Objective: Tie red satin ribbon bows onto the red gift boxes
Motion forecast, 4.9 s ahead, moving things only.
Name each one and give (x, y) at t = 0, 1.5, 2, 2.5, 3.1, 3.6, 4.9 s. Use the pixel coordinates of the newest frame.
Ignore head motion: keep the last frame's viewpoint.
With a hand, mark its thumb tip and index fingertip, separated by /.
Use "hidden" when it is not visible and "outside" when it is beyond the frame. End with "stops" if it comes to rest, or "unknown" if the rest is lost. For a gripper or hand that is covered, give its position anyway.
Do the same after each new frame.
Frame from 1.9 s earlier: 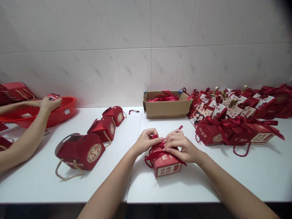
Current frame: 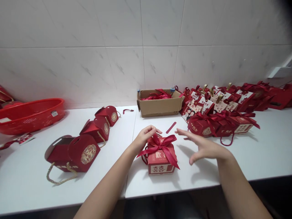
red gift box with gold rope handles: (73, 153) (73, 153) (73, 153) (113, 157) (157, 133) stops
left hand: (157, 129)/(157, 134) (152, 130)/(147, 126) (91, 156)/(28, 150) (120, 160)/(96, 143) (154, 146)/(143, 122) (139, 131)/(137, 121) (133, 107)/(126, 101)
right hand: (185, 162)/(175, 130) (200, 132)/(215, 118) (170, 129)/(166, 124) (170, 130)/(168, 129) (166, 100)/(165, 96) (160, 99)/(160, 99) unknown

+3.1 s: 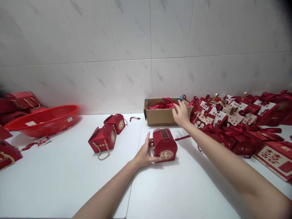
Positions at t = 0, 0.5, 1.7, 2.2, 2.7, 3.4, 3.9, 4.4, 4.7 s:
red gift box with gold rope handles: (164, 145) (165, 147) (165, 147) (166, 147) (161, 152) stops
long red satin ribbon: hidden hidden hidden (255, 133) (200, 148) (191, 154) (190, 155) (183, 154) (179, 150)
left hand: (161, 160)/(149, 132) (145, 142)/(143, 130) (140, 118)/(134, 112) (161, 137)/(170, 134) (156, 145)/(153, 146) (162, 143)/(159, 145) (164, 142)/(161, 143) (162, 134)/(162, 138) (161, 123)/(160, 128)
right hand: (174, 110)/(173, 105) (167, 109)/(168, 108) unknown

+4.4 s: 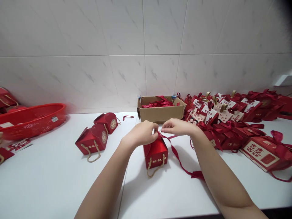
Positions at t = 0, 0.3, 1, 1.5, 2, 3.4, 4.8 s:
long red satin ribbon: (176, 153) (171, 150) (167, 138) (166, 146) (167, 146) (157, 143) (155, 139)
left hand: (154, 133)/(155, 137) (153, 122)/(153, 127) (151, 142)/(148, 137) (147, 144)/(148, 130) (144, 146)/(147, 131) (138, 118)/(139, 122) (138, 131)/(134, 128)
right hand: (161, 131)/(164, 134) (157, 120)/(154, 127) (198, 97)/(195, 102) (147, 136)/(151, 140) (146, 137)/(149, 142) (162, 137)/(165, 131) (165, 135)/(170, 139)

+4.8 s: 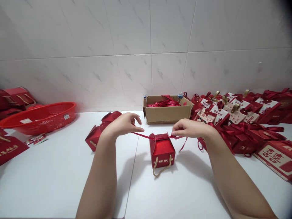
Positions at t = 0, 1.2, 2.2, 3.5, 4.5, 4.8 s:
red gift box with gold rope handles: (162, 152) (162, 152) (162, 152) (162, 152) (162, 152) (166, 158)
left hand: (145, 130)/(140, 126) (145, 128)/(138, 130) (129, 106)/(133, 106) (145, 93)/(142, 93) (151, 91)/(148, 91) (154, 92)/(150, 91)
right hand: (172, 134)/(177, 139) (183, 131)/(176, 124) (194, 110)/(191, 109) (181, 95)/(183, 91) (183, 92)/(183, 91) (184, 91)/(183, 92)

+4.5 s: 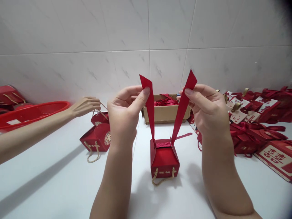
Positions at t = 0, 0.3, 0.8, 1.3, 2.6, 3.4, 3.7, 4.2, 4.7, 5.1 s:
long red satin ribbon: (163, 144) (165, 147) (165, 148) (164, 146) (163, 122) (168, 127) (167, 142) (162, 150) (163, 153) (164, 154)
left hand: (150, 89)/(147, 89) (154, 90)/(149, 89) (158, 92)/(154, 91) (174, 103)/(167, 93) (165, 123)/(165, 124) (135, 122)/(133, 114) (119, 138)/(116, 132) (113, 167)/(117, 160) (107, 168)/(110, 162) (103, 162)/(103, 157)
right hand: (186, 91)/(186, 90) (189, 89)/(186, 90) (185, 93)/(182, 94) (174, 100)/(166, 106) (169, 121)/(169, 128) (195, 121)/(197, 133) (209, 136)/(218, 149) (208, 156)/(218, 168) (215, 160)/(226, 173) (223, 158)/(229, 171)

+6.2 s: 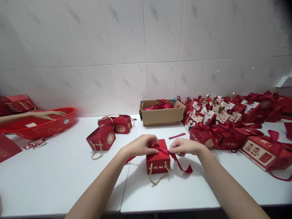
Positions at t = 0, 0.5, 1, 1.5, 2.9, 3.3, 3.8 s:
long red satin ribbon: (162, 150) (160, 142) (158, 143) (158, 146) stops
left hand: (158, 151)/(157, 147) (163, 140)/(158, 139) (152, 133)/(150, 137) (149, 144)/(140, 152) (154, 151)/(152, 146) (156, 147)/(153, 144) (153, 147)/(153, 145)
right hand: (169, 151)/(177, 156) (164, 143)/(158, 138) (159, 143)/(157, 145) (159, 144)/(159, 149) (154, 145)/(160, 143) (157, 144)/(158, 141) (156, 148)/(153, 145)

